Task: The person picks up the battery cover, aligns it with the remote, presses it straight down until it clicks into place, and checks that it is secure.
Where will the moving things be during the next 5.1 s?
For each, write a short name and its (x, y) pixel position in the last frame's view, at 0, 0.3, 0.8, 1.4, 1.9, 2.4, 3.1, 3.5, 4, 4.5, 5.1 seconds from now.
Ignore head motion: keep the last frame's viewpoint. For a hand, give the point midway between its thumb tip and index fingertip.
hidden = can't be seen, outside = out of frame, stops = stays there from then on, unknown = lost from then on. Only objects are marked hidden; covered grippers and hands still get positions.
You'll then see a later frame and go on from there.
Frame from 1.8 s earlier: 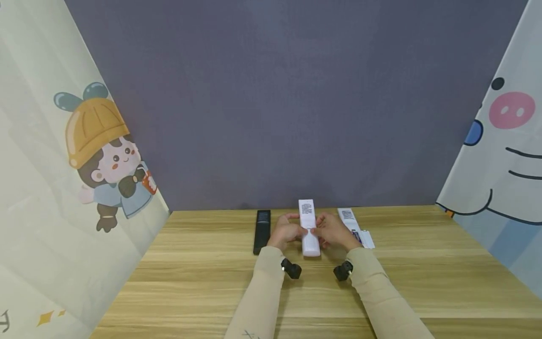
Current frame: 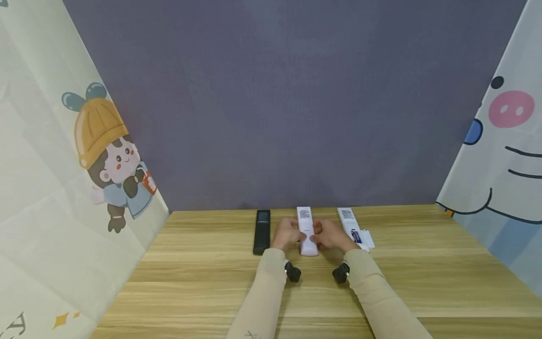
left hand: (305, 233) (305, 233) (305, 233) (306, 233) (306, 233) (305, 233) (304, 233) (308, 219) (336, 218) (355, 229) (355, 227)
right hand: (315, 235) (315, 235) (315, 236) (315, 236) (315, 236) (314, 236) (317, 237) (336, 223) (369, 217) (372, 229) (376, 231)

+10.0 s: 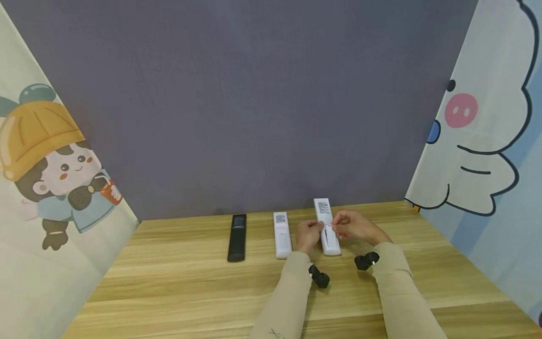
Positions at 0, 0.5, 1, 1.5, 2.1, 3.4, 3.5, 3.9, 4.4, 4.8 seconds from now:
white battery cover: (330, 234) (330, 243) (330, 243) (330, 242) (330, 243) stops
left hand: (325, 224) (326, 229) (326, 229) (326, 229) (329, 232) (328, 230) (328, 230) (327, 231) (329, 239) (332, 246)

